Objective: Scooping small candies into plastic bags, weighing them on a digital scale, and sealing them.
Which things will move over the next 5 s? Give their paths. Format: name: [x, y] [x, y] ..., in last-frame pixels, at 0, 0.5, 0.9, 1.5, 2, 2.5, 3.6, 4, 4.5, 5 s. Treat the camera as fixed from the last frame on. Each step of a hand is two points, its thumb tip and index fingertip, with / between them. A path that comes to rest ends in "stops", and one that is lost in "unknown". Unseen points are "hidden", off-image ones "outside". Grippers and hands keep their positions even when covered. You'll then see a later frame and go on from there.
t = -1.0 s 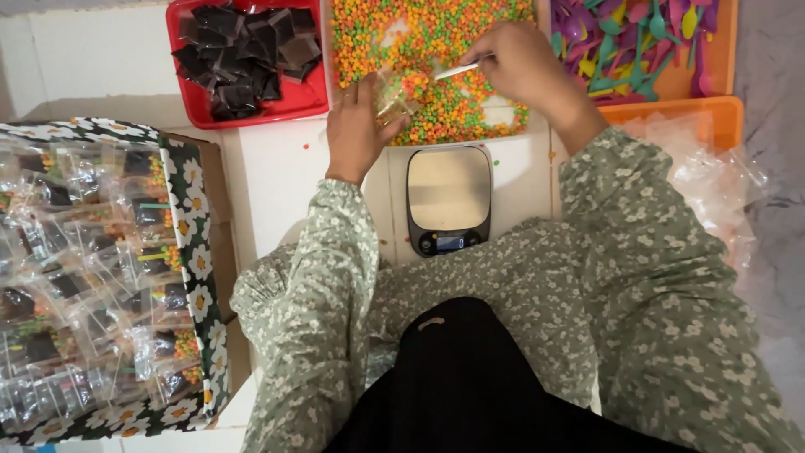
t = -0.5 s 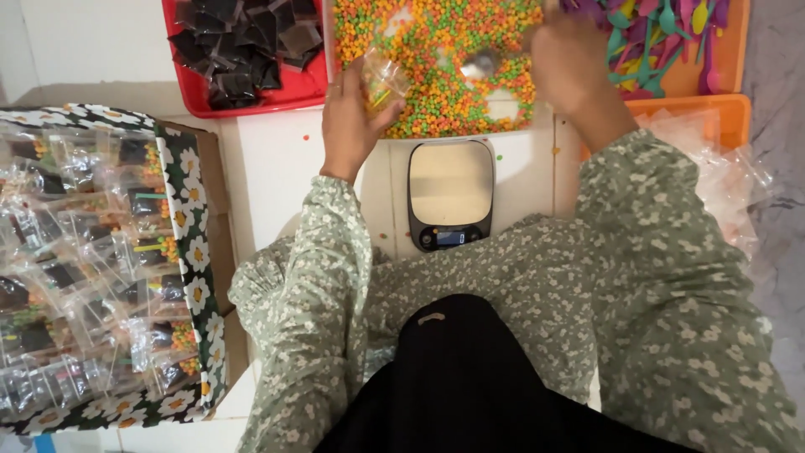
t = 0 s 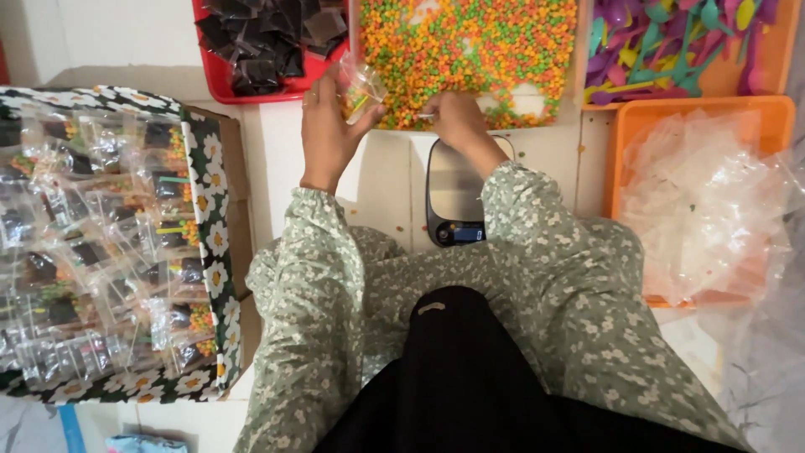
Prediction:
metal spoon: [425, 116] [450, 71] [448, 68] [514, 35] [442, 124] [464, 72] [514, 95] [494, 99] [485, 102] [485, 102]
small clear candy bag: [360, 89] [362, 89] [410, 82] [356, 62] [338, 79] [367, 90] [395, 58] [399, 78] [443, 151] [446, 171]
left hand: [383, 110]/[337, 69] [379, 114]/[341, 64] [419, 109]/[390, 54] [393, 75]/[341, 25] [373, 91]/[325, 46] [388, 108]/[348, 63] [443, 73]/[389, 17] [467, 107]/[410, 42] [481, 171]/[436, 131] [398, 208]/[355, 169]
right hand: [443, 118]/[427, 114] [489, 67]/[470, 63] [485, 68]/[464, 59] [554, 55]/[546, 33] [460, 119]/[446, 121] [499, 67]/[482, 65] [560, 115]/[544, 100] [532, 134]/[524, 123] [483, 199]/[499, 156] [492, 176]/[487, 172]

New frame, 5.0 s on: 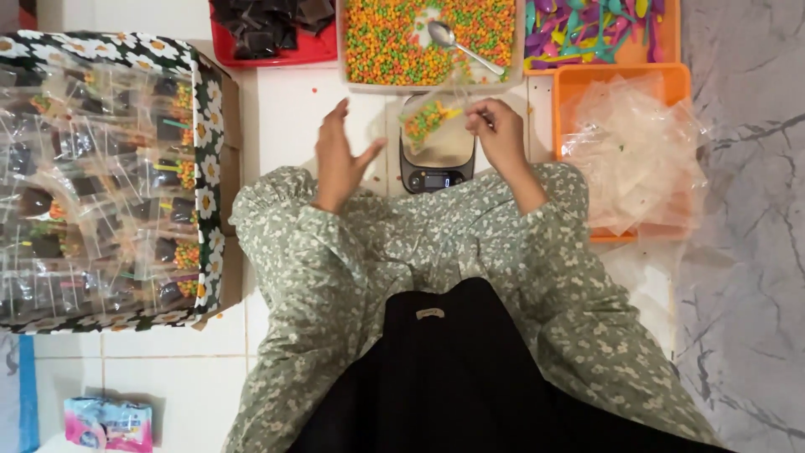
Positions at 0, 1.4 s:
small clear candy bag: [431, 116] [443, 140]
left hand: [388, 138]/[347, 99] [361, 157]/[343, 141]
right hand: [474, 116]/[469, 113] [490, 131]/[501, 127]

